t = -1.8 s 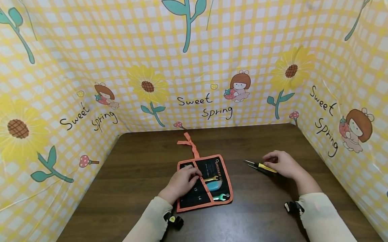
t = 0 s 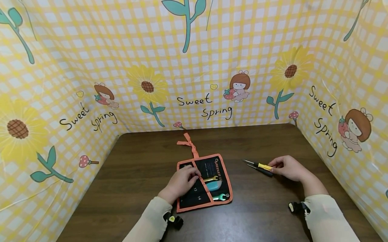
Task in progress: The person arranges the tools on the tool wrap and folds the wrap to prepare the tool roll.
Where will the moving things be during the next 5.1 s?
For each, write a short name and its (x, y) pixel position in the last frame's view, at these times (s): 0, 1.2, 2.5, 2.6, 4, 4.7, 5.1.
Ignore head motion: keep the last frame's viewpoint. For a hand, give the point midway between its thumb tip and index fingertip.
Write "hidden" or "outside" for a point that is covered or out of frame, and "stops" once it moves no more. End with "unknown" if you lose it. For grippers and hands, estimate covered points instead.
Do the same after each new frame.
yellow-handled screwdriver: (261, 165) (260, 163) (244, 160) (243, 160) (233, 161) (227, 163) (225, 164)
right hand: (262, 168) (260, 165) (245, 161) (244, 161) (234, 161) (228, 160) (226, 161)

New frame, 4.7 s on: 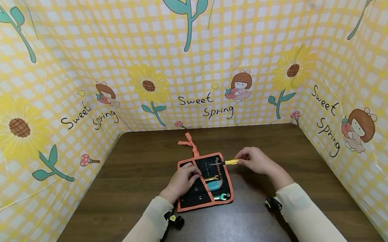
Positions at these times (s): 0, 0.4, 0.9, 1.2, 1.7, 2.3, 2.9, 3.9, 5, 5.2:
yellow-handled screwdriver: (228, 163) (227, 164) (224, 166) (222, 167) (219, 168) (216, 170) (213, 171) (211, 172) stops
right hand: (229, 160) (227, 161) (224, 161) (223, 162) (220, 164) (215, 165) (213, 165) (211, 167) (208, 170) (208, 171)

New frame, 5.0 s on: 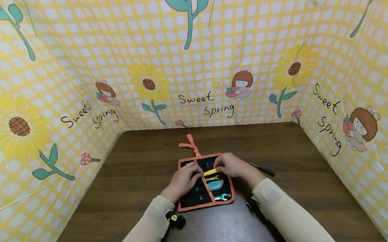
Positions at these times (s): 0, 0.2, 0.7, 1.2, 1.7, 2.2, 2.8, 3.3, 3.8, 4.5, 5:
right hand: (209, 169) (209, 169) (207, 169) (208, 172) (209, 172) (211, 170) (226, 162) (245, 158) (254, 164) (259, 169) (260, 171)

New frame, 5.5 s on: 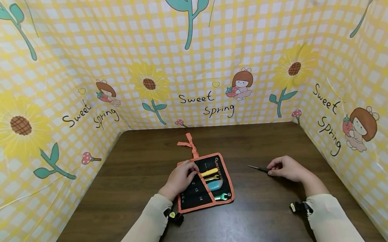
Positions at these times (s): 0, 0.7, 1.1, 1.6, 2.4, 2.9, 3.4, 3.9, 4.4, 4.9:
black tool wrap with orange trim: (206, 183) (206, 183) (206, 184) (210, 186) (216, 192) (219, 194) stops
black-handled screwdriver: (263, 169) (263, 169) (255, 168) (246, 167) (237, 172) (234, 177) (231, 178) stops
left hand: (191, 171) (191, 171) (192, 171) (196, 173) (204, 177) (207, 180) stops
right hand: (260, 171) (259, 169) (252, 169) (243, 168) (234, 172) (231, 176) (229, 177) (227, 177) (224, 177) (223, 176)

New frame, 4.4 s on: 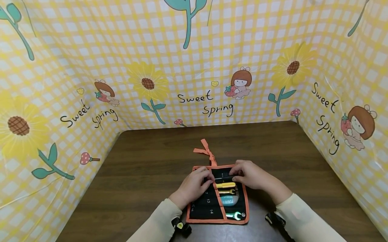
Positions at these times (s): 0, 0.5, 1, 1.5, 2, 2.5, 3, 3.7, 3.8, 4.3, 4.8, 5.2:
right hand: (224, 177) (223, 175) (222, 176) (223, 173) (221, 172) (219, 175) (219, 176) (216, 176) (216, 177) (214, 177) (214, 176) (219, 178)

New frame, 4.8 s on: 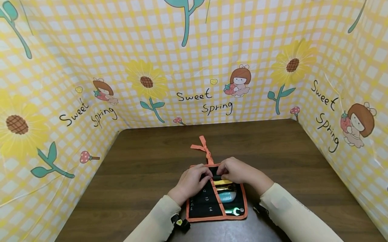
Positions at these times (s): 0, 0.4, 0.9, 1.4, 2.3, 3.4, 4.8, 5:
black tool wrap with orange trim: (216, 192) (216, 192) (216, 192) (216, 191) (219, 179) stops
left hand: (204, 176) (204, 176) (203, 187) (200, 193) (203, 181) (203, 178) (199, 191) (198, 189)
right hand: (213, 175) (218, 177) (224, 186) (226, 190) (229, 179) (229, 177) (235, 196) (235, 194)

